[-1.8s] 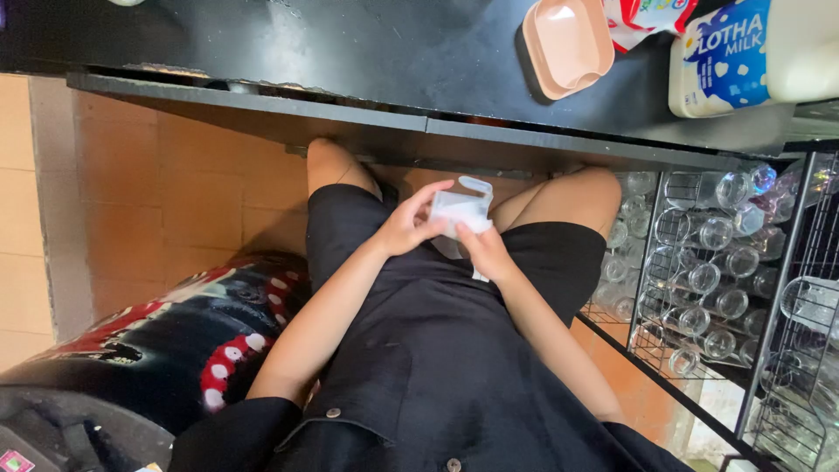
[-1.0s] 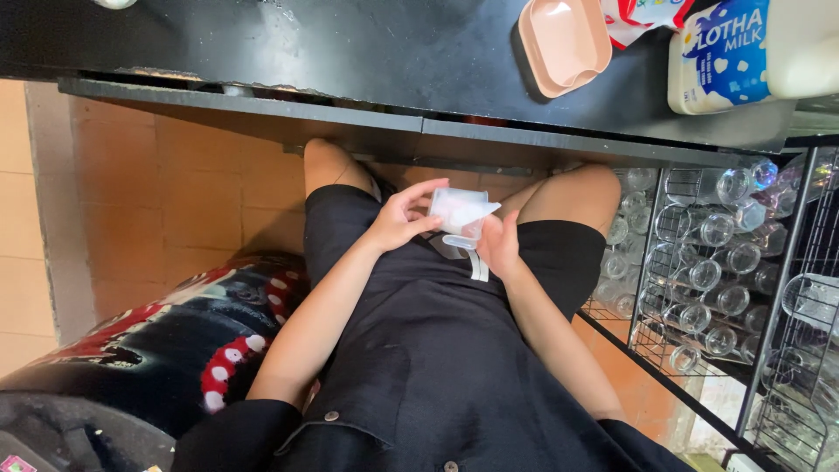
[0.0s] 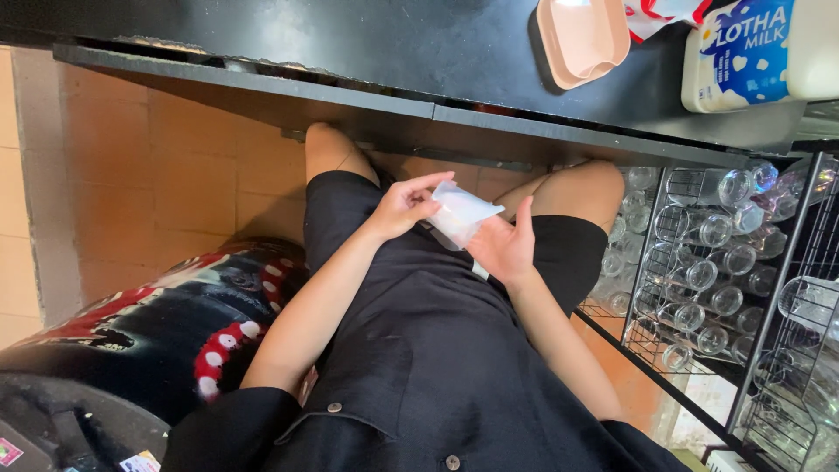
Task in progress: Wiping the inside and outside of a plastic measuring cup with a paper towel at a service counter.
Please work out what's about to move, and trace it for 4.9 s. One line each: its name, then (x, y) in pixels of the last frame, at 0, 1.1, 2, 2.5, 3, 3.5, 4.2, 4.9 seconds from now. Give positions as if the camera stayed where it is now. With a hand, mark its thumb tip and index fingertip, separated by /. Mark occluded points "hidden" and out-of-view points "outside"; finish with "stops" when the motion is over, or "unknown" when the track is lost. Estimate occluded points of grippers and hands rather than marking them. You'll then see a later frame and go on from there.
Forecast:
clear plastic measuring cup with handle: (455, 215) (466, 197) (441, 193) (449, 190) (458, 193) (437, 185) (444, 184) (452, 198)
white paper towel: (465, 212) (484, 199) (463, 200) (472, 196) (475, 197) (477, 177) (496, 175) (504, 187)
left hand: (438, 207)/(449, 178) (450, 219)/(453, 177) (438, 217)/(441, 168) (450, 219)/(447, 165) (454, 222)/(450, 170) (453, 207)/(436, 158) (450, 213)/(442, 165) (448, 222)/(460, 174)
right hand: (534, 196)/(453, 196) (516, 198)/(485, 184) (488, 207)/(467, 211) (463, 210)/(469, 201) (473, 210)/(469, 196) (444, 226)/(453, 194) (447, 210)/(440, 176) (505, 201)/(503, 153)

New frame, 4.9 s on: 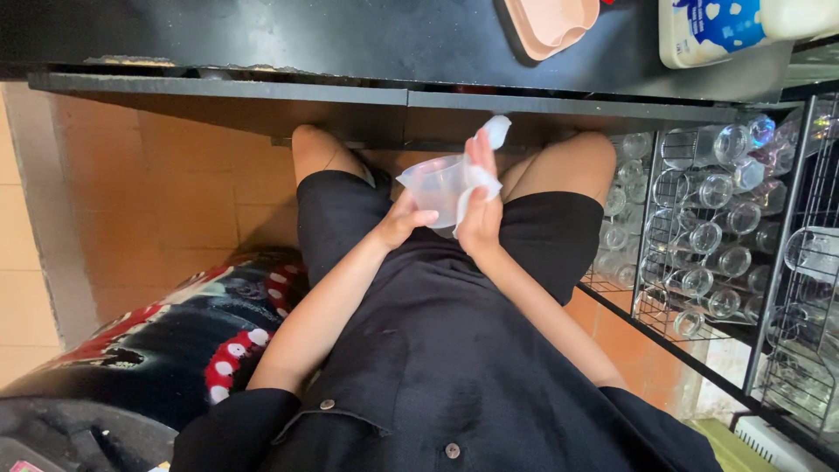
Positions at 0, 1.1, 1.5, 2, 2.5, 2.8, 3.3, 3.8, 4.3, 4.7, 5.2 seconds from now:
clear plastic measuring cup with handle: (437, 190) (427, 192) (434, 197) (436, 195) (429, 192) (434, 194) (429, 194) (429, 195) (416, 190) stops
white paper towel: (484, 173) (460, 175) (464, 177) (469, 172) (467, 184) (470, 178) (464, 177) (464, 184) (464, 178) (462, 183) (465, 191)
left hand: (434, 214)/(442, 165) (439, 198)/(435, 173) (448, 211)/(438, 178) (451, 212)/(438, 173) (442, 203)/(430, 170) (448, 212)/(437, 171) (440, 212)/(433, 172) (442, 219)/(435, 171) (416, 190)/(429, 169) stops
right hand: (485, 188)/(480, 139) (460, 179)/(456, 161) (461, 187)/(455, 171) (459, 183)/(458, 179) (460, 186)/(462, 180) (461, 182)/(467, 169) (468, 189)/(466, 171) (456, 186)/(459, 178) (448, 183)/(461, 167) (458, 183)/(466, 152) (471, 182)/(453, 180)

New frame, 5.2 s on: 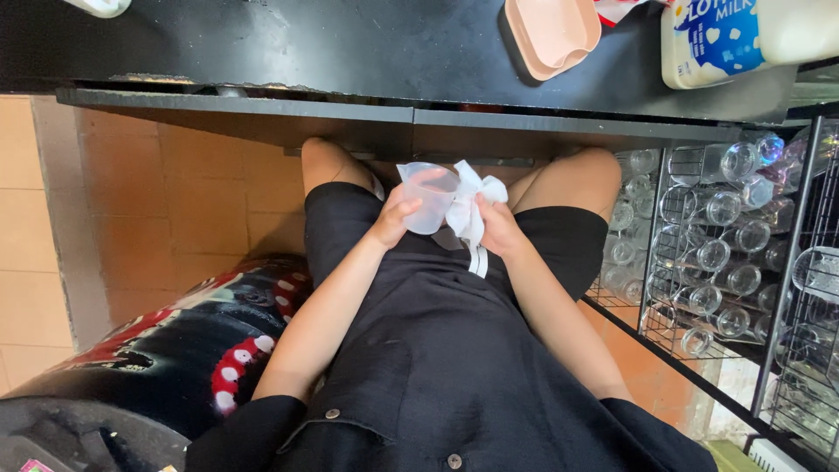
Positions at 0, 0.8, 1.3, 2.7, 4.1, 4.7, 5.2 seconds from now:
white paper towel: (472, 202) (471, 195) (476, 199) (475, 184) (453, 185) (466, 181) (462, 196)
left hand: (418, 202)/(441, 172) (423, 200)/(436, 169) (432, 208)/(440, 175) (453, 227)/(445, 174) (440, 206)/(425, 174) (418, 218)/(414, 167) (447, 226)/(427, 168)
right hand: (478, 193)/(460, 191) (478, 197)/(462, 186) (478, 186)/(457, 187) (468, 196)/(464, 178) (436, 214)/(434, 182) (451, 215)/(445, 194) (478, 207)/(463, 184)

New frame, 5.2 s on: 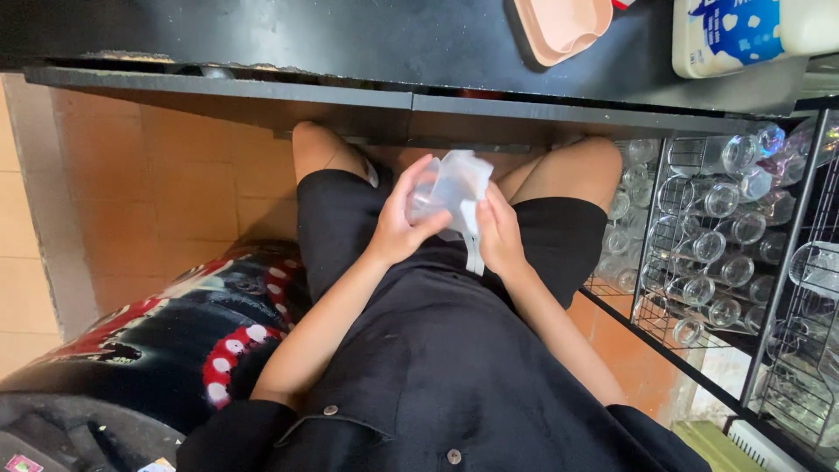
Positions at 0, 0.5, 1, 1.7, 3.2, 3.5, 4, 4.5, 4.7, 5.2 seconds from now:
clear plastic measuring cup with handle: (435, 194) (436, 223) (444, 243) (445, 191) (433, 194) (426, 187) (425, 191) (424, 202) (425, 207) (441, 204)
white paper towel: (464, 187) (468, 216) (514, 186) (478, 176) (474, 187) (458, 181) (483, 195) (436, 227) (484, 209) (450, 192)
left hand: (448, 219)/(429, 158) (448, 250)/(449, 182) (428, 258)/(459, 195) (416, 198)/(419, 146) (419, 194)/(395, 153) (396, 180)/(440, 165) (384, 190)/(425, 157) (416, 188)/(434, 158) (416, 196)/(448, 164) (451, 228)/(436, 170)
right hand: (481, 200)/(465, 175) (472, 200)/(449, 199) (531, 194)/(519, 167) (480, 228)/(481, 201) (465, 228)/(459, 193) (456, 227)/(452, 204) (483, 218)/(484, 199) (461, 235)/(443, 215) (478, 221)/(469, 218) (460, 213)/(458, 206)

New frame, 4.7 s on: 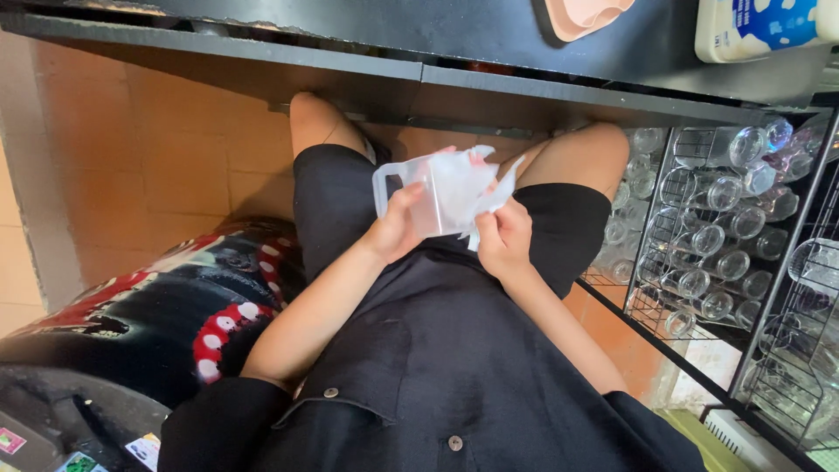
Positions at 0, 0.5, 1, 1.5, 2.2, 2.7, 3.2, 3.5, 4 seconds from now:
clear plastic measuring cup with handle: (429, 194) (446, 193) (467, 209) (430, 242) (461, 222) (463, 213) (462, 202) (453, 203) (418, 160)
white paper towel: (488, 198) (454, 179) (463, 198) (433, 247) (466, 209) (473, 221) (469, 212) (453, 221) (500, 195)
left hand: (420, 182)/(454, 151) (453, 216)/(441, 156) (452, 221)/(478, 182) (425, 249)/(447, 212) (450, 244)/(457, 177) (437, 227)/(449, 166) (429, 236)/(439, 169) (428, 212)/(436, 165) (404, 193)/(398, 132)
right hand: (481, 210)/(472, 207) (463, 201)/(461, 195) (460, 197)/(443, 187) (450, 266)/(448, 258) (472, 241)/(452, 213) (508, 247)/(457, 210) (509, 266)/(439, 205) (429, 270)/(421, 213) (515, 199)/(504, 176)

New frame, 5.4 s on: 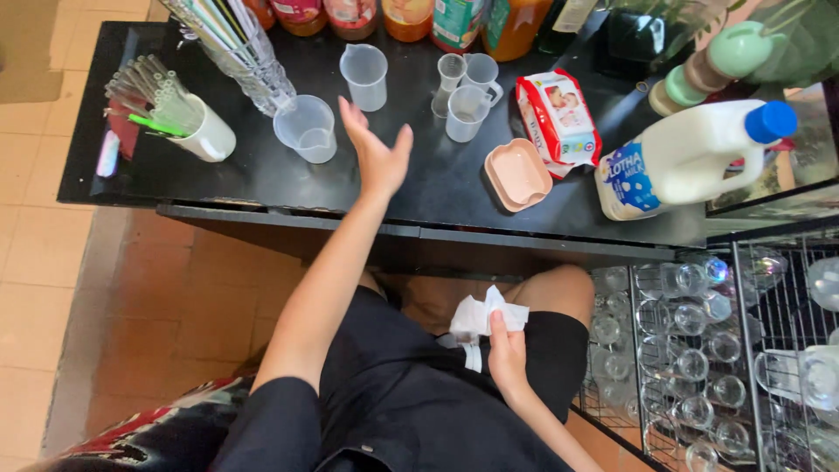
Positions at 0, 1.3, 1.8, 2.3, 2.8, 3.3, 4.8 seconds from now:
white paper towel: (485, 315) (441, 327) (439, 328) (455, 318) (447, 300) (450, 310) (460, 308)
smaller clear plastic measuring cup: (364, 77) (436, 330) (434, 326) (424, 310) (418, 298) (427, 305) (441, 303)
left hand: (409, 129)/(345, 97) (426, 312)/(433, 318) (421, 310)/(435, 300) (417, 301)/(421, 292) (392, 282)/(412, 285) (428, 306)/(426, 288) (423, 305)/(426, 285)
right hand: (497, 313)/(482, 315) (428, 366)/(420, 342) (424, 356)/(420, 331) (437, 340)/(441, 322) (453, 340)/(433, 320) (447, 327)/(444, 330) (460, 317)/(452, 315)

